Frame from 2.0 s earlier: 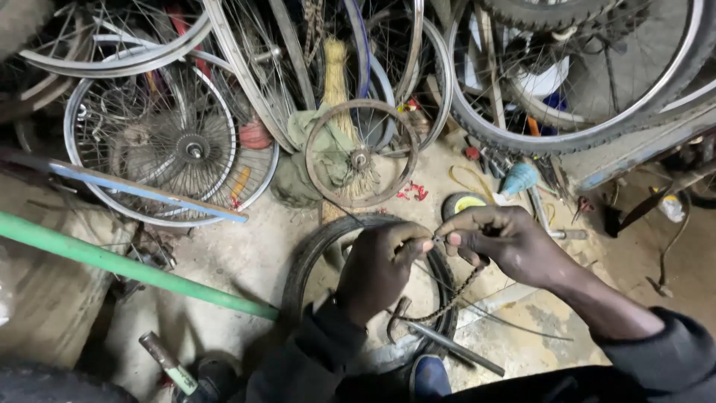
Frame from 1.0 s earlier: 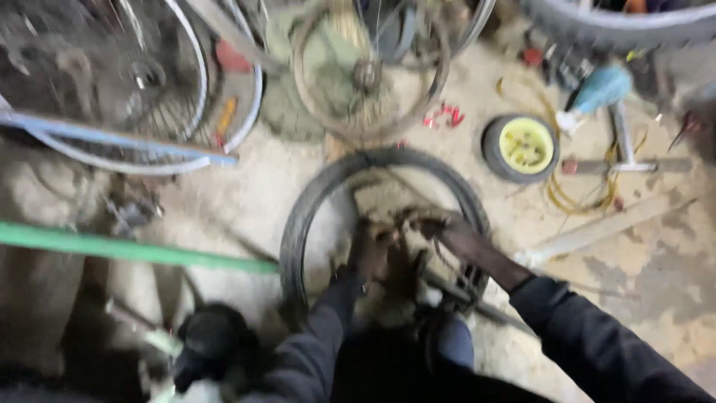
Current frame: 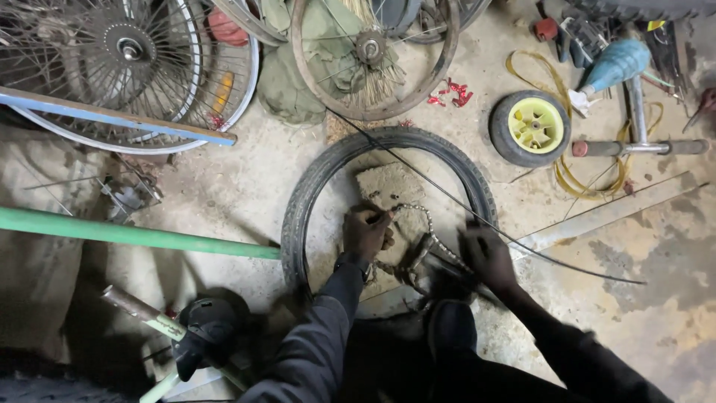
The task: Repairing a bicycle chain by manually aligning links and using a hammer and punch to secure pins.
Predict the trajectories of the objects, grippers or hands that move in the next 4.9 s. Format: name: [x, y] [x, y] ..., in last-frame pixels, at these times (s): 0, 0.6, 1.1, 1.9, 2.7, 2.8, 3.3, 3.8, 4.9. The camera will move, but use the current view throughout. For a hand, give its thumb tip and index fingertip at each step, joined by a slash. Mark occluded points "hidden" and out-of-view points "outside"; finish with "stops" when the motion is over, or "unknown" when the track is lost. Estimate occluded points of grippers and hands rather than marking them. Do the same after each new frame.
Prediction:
bicycle chain: [425, 222] [421, 223] [428, 193] [405, 194] [409, 197] [407, 197] [407, 197] [405, 196] [399, 197]
metal-handled claw hammer: [447, 269] [447, 269] [447, 269] [447, 269] [447, 269] [447, 269] [459, 272] [446, 257] [441, 217]
left hand: [392, 213]/[390, 220] [388, 213]/[385, 218] [412, 192]/[410, 195] [385, 202]/[381, 200] [386, 207]/[376, 206] [386, 206]/[378, 206] [386, 206]/[380, 206] [384, 203]/[379, 199] [375, 205]/[367, 208]
right hand: [464, 233]/[463, 235] [452, 236]/[452, 231] [454, 184]/[444, 189] [411, 201]/[414, 199] [419, 199]/[422, 187] [440, 209]/[440, 202] [446, 297]/[449, 259] [434, 267]/[437, 253] [427, 224]/[428, 212]

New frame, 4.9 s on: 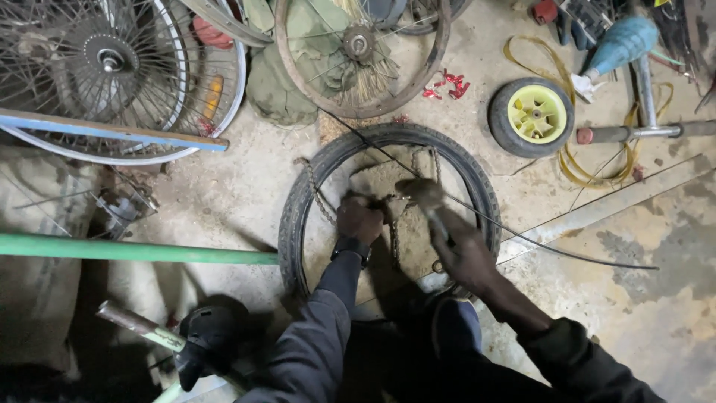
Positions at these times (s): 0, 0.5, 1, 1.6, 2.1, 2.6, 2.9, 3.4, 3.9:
bicycle chain: [397, 198] [393, 198] [397, 196] [396, 198] [397, 196] [396, 198] [392, 202] [394, 214] [402, 198]
metal-handled claw hammer: [439, 222] [432, 224] [440, 226] [441, 226] [445, 226] [443, 221] [428, 211] [421, 210] [457, 216]
left hand: [373, 208]/[366, 210] [382, 205]/[378, 214] [381, 205]/[377, 201] [385, 207]/[381, 200] [384, 207]/[379, 199] [383, 210]/[384, 204] [382, 209]/[376, 204] [374, 208]/[382, 217] [382, 200]/[379, 198]
right hand: [425, 229]/[425, 215] [427, 237]/[429, 224] [437, 241]/[439, 225] [434, 240]/[437, 220] [438, 240]/[441, 219] [438, 238]/[439, 213] [422, 226]/[420, 206] [423, 230]/[428, 204] [447, 239]/[449, 227]

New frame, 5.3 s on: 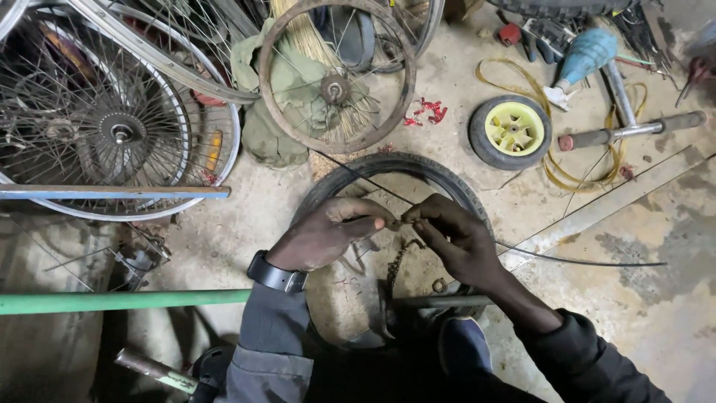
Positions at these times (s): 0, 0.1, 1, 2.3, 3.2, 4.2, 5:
bicycle chain: [401, 241] [401, 239] [492, 244] [443, 209] [390, 224] [417, 218] [421, 217]
metal-handled claw hammer: [431, 302] [431, 302] [431, 302] [431, 302] [431, 302] [443, 306] [455, 279]
left hand: [387, 226]/[400, 225] [385, 221]/[396, 219] [491, 256]/[494, 274] [417, 214]/[424, 204] [377, 233]/[375, 230] [378, 231]/[375, 231] [381, 223]/[382, 226]
right hand: [414, 221]/[403, 217] [418, 221]/[407, 216] [519, 233]/[496, 232] [460, 208]/[463, 203] [404, 210]/[404, 207] [429, 319]/[421, 286] [445, 285]/[447, 275]

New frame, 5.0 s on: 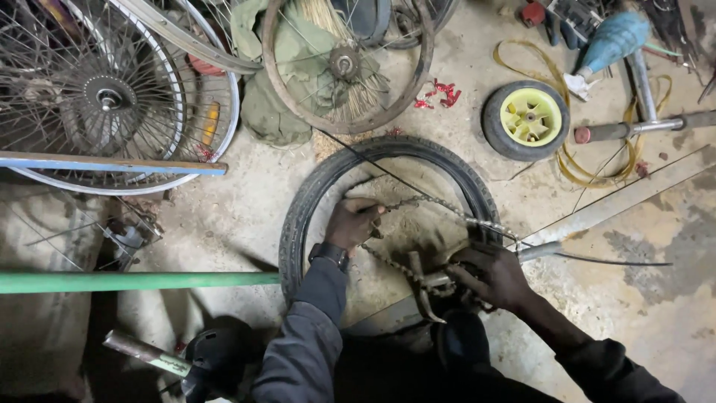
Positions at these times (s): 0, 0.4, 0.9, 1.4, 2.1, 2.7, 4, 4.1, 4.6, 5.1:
bicycle chain: [425, 200] [422, 222] [433, 246] [426, 231] [439, 252] [437, 227] stops
metal-handled claw hammer: [464, 269] [459, 286] [483, 283] [447, 309] [552, 292] [475, 285] [438, 317] [437, 316] [452, 279] [462, 276]
left hand: [384, 205]/[384, 208] [378, 213]/[378, 215] [394, 231]/[392, 232] [395, 214]/[394, 211] [400, 230]/[399, 229] [382, 211]/[379, 208] [372, 208]/[378, 206] [375, 208]/[381, 208] [374, 209]/[380, 207] [379, 208]/[386, 218]
right hand: [447, 273]/[450, 262] [453, 307]/[431, 268] [488, 290]/[456, 269] [451, 320]/[443, 305] [498, 274]/[524, 263] [452, 297]/[433, 279] [454, 339]/[433, 328] [452, 337]/[432, 325] [449, 290]/[427, 272] [442, 270]/[428, 265]

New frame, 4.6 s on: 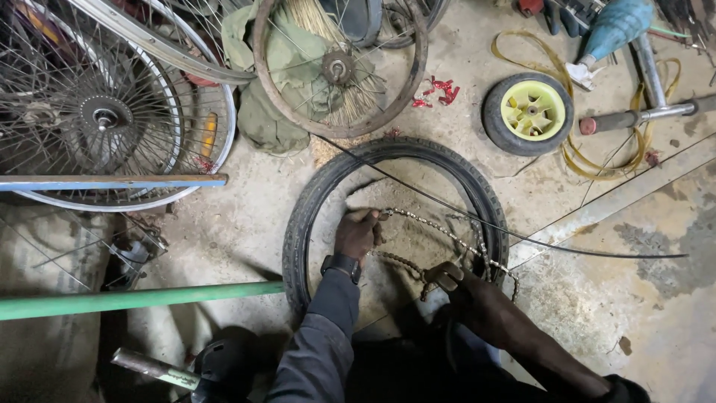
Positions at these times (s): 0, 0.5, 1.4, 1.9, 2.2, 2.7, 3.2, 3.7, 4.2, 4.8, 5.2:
bicycle chain: [441, 229] [440, 229] [403, 230] [439, 228] [404, 235] [438, 227] [438, 228] [439, 230] [472, 270] [514, 314] outside
metal-handled claw hammer: [453, 285] [463, 282] [442, 235] [456, 313] [453, 246] [451, 260] [436, 306] [443, 320] stops
left hand: [375, 214]/[381, 211] [379, 213]/[387, 223] [376, 217]/[381, 220] [379, 217]/[380, 215] [374, 212]/[382, 216] [372, 216]/[371, 216] [379, 222]/[381, 215] [425, 221]/[435, 220] [462, 271]/[464, 268] [497, 330]/[510, 312] outside/[588, 378]
right hand: [452, 296]/[429, 279] [443, 276]/[429, 271] [424, 247]/[427, 235] [430, 310]/[420, 281] [429, 254]/[432, 251] [438, 272]/[453, 281] [415, 311]/[420, 313] [451, 218]/[456, 245] [486, 257]/[500, 298] [561, 324]/[517, 315] outside

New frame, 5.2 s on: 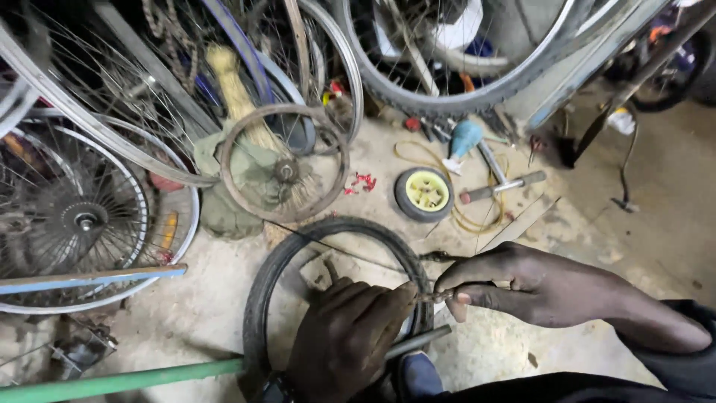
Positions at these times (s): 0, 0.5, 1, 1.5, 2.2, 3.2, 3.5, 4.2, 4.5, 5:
bicycle chain: [431, 297] [385, 294] [362, 272] [369, 289] [378, 284] [366, 287] [371, 281] [362, 254] [388, 226] [399, 211]
left hand: [406, 305]/[415, 284] [380, 302]/[380, 289] [326, 266]/[340, 260] [348, 295]/[349, 286] [354, 288]/[346, 284] [351, 288]/[347, 284] [349, 282]/[350, 282] [328, 281]/[332, 271] [325, 286]/[325, 280] [388, 284]/[383, 263]
right hand: [461, 299]/[439, 310] [437, 299]/[416, 314] [396, 283]/[366, 287] [409, 287]/[388, 277] [407, 292]/[390, 280] [392, 279]/[379, 297] [413, 256]/[386, 260] [402, 246]/[384, 247] [462, 148]/[445, 149] [461, 124]/[437, 128]

